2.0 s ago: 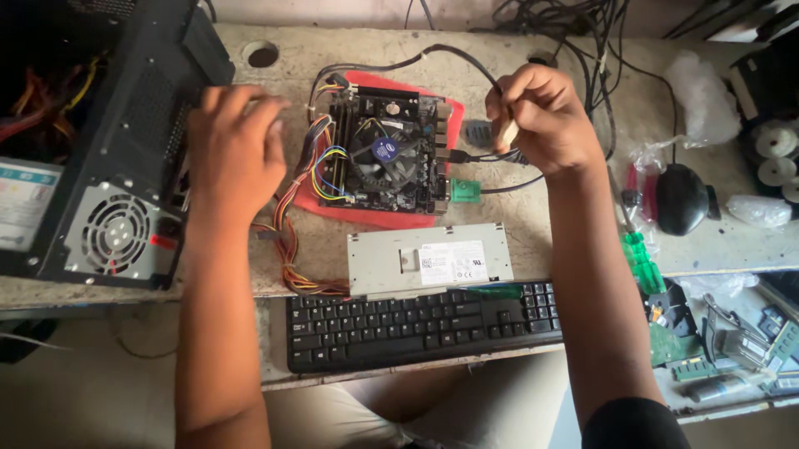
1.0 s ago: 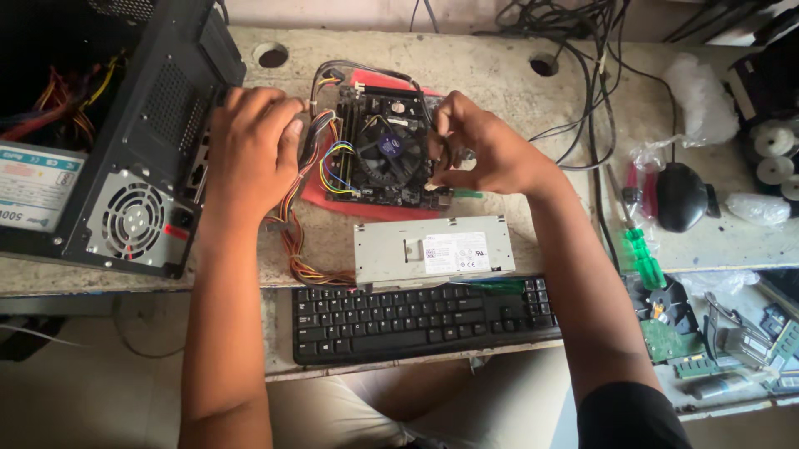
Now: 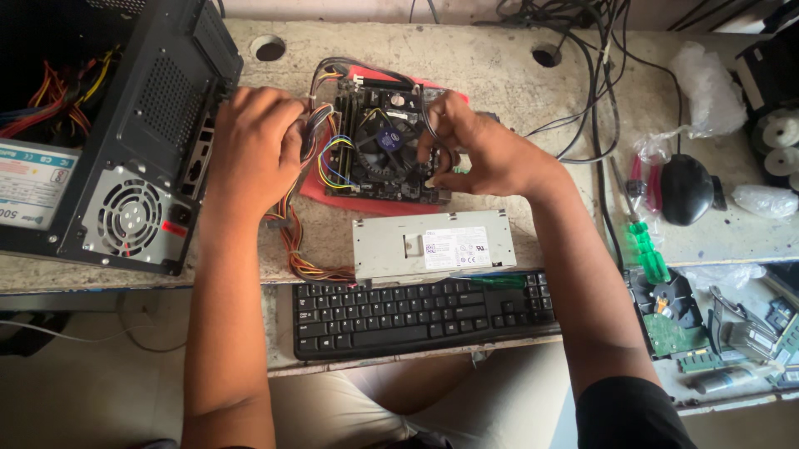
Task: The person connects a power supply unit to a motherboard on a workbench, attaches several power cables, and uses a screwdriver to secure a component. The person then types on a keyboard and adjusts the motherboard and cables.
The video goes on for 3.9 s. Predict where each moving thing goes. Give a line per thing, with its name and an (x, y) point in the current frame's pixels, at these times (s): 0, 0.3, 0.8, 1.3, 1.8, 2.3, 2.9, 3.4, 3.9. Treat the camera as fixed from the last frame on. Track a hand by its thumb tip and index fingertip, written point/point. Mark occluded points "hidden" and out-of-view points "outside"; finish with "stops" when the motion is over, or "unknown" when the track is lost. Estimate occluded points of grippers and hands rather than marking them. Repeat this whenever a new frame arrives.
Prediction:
left hand: (292, 129)/(301, 110) (294, 130)/(300, 113) (295, 129)/(300, 113) (298, 133)/(305, 122) (298, 132)/(304, 119) (300, 133)/(304, 123) stops
right hand: (433, 176)/(435, 92) (437, 174)/(444, 88) (435, 179)/(434, 99) (427, 184)/(424, 137) (442, 181)/(442, 129) (443, 183)/(436, 122) (437, 186)/(430, 122) (444, 183)/(438, 123) (434, 186)/(426, 125)

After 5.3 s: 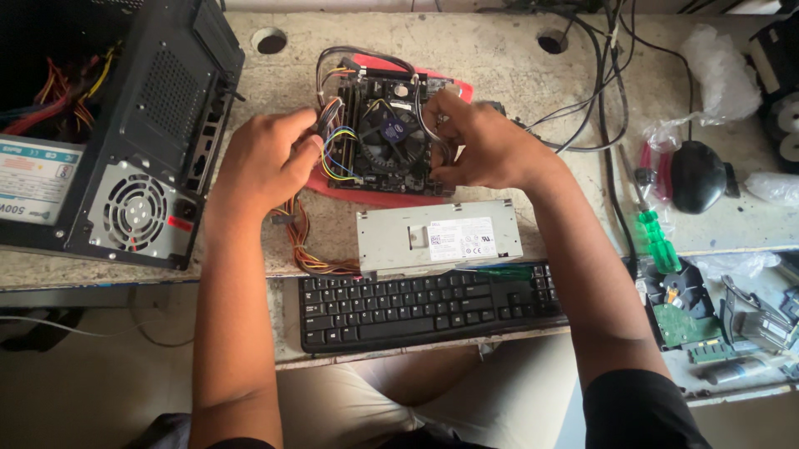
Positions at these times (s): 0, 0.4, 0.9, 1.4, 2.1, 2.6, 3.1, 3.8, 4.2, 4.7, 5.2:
black AC power cord with plug: hidden hidden hidden hidden (525, 171) (542, 178) (526, 221) (515, 234) (507, 230) (517, 236) (519, 231)
left hand: (316, 137)/(307, 139) (319, 141)/(309, 139) (311, 116)/(307, 108) (252, 111)/(266, 127) (476, 280)/(453, 214) (480, 279)/(454, 214) (478, 279)/(452, 221) (484, 274)/(461, 210) (484, 274)/(466, 210) (478, 273)/(453, 214) (479, 275)/(451, 216)
right hand: (440, 175)/(432, 124) (435, 176)/(432, 130) (524, 129)/(543, 113) (572, 170)/(580, 162) (563, 196)/(571, 194) (573, 213)/(586, 201) (577, 243)/(581, 234) (559, 266)/(558, 243) (542, 262)/(551, 235) (563, 249)/(561, 243) (550, 249)/(554, 235)

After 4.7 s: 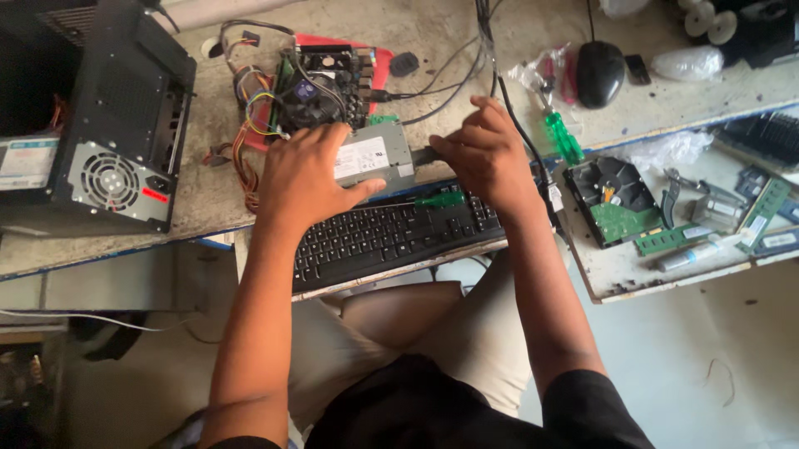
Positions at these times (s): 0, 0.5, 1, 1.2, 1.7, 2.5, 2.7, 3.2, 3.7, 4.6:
black AC power cord with plug: (424, 156) (427, 154) (450, 137) (424, 155) (424, 154) (430, 150) stops
left hand: (378, 186)/(345, 138) (377, 186)/(343, 140) (383, 183)/(354, 129) (384, 182)/(356, 130) (379, 183)/(350, 125) (269, 153)/(227, 122) (270, 153)/(236, 106) (290, 118)/(272, 116) (326, 126)/(279, 113) (192, 48)/(210, 60)
right hand: (442, 149)/(431, 141) (438, 155)/(427, 137) (459, 145)/(460, 130) (442, 158)/(447, 148) (420, 167)/(418, 150) (528, 83)/(505, 125) (522, 83)/(504, 130) (520, 85)/(505, 130) (507, 92)/(497, 132) (567, 140)/(579, 128)

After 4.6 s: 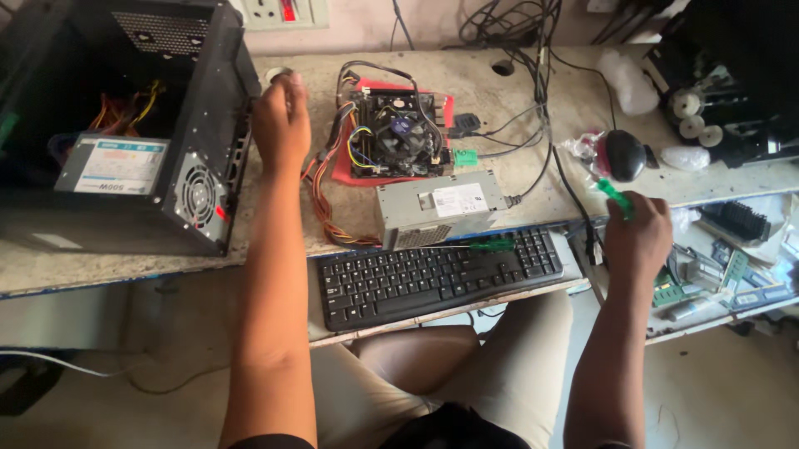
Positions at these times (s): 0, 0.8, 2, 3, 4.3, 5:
green-handled screwdriver: (612, 195) (435, 17) (420, 57) (417, 57) (407, 57) (405, 58)
right hand: (614, 205)/(625, 196) (448, 5)/outside (422, 45)/(438, 37) (422, 44)/(438, 37) (409, 45)/(425, 32) (408, 44)/(423, 32)

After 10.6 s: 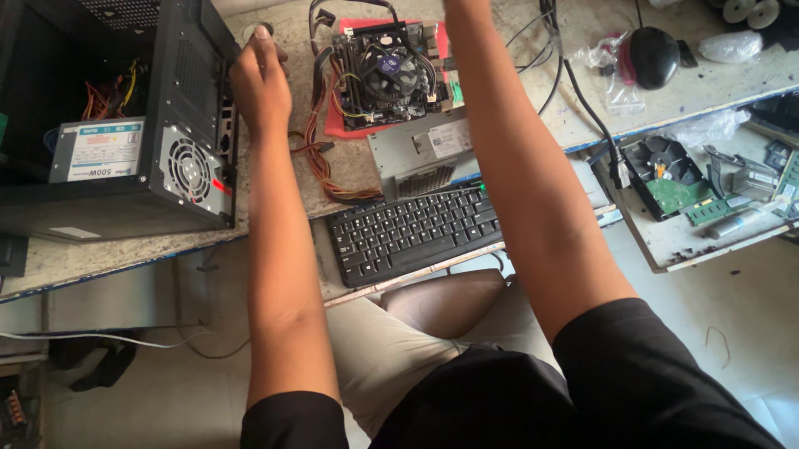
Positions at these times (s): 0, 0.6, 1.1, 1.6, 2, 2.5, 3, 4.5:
green-handled screwdriver: hidden hidden outside outside outside outside outside (600, 27)
left hand: (261, 18)/(283, 52) (263, 20)/(282, 50) (300, 40)/(307, 54) (262, 31)/(286, 51) (260, 30)/(284, 50) (267, 33)/(286, 50) (269, 31)/(286, 56) (285, 34)/(281, 55)

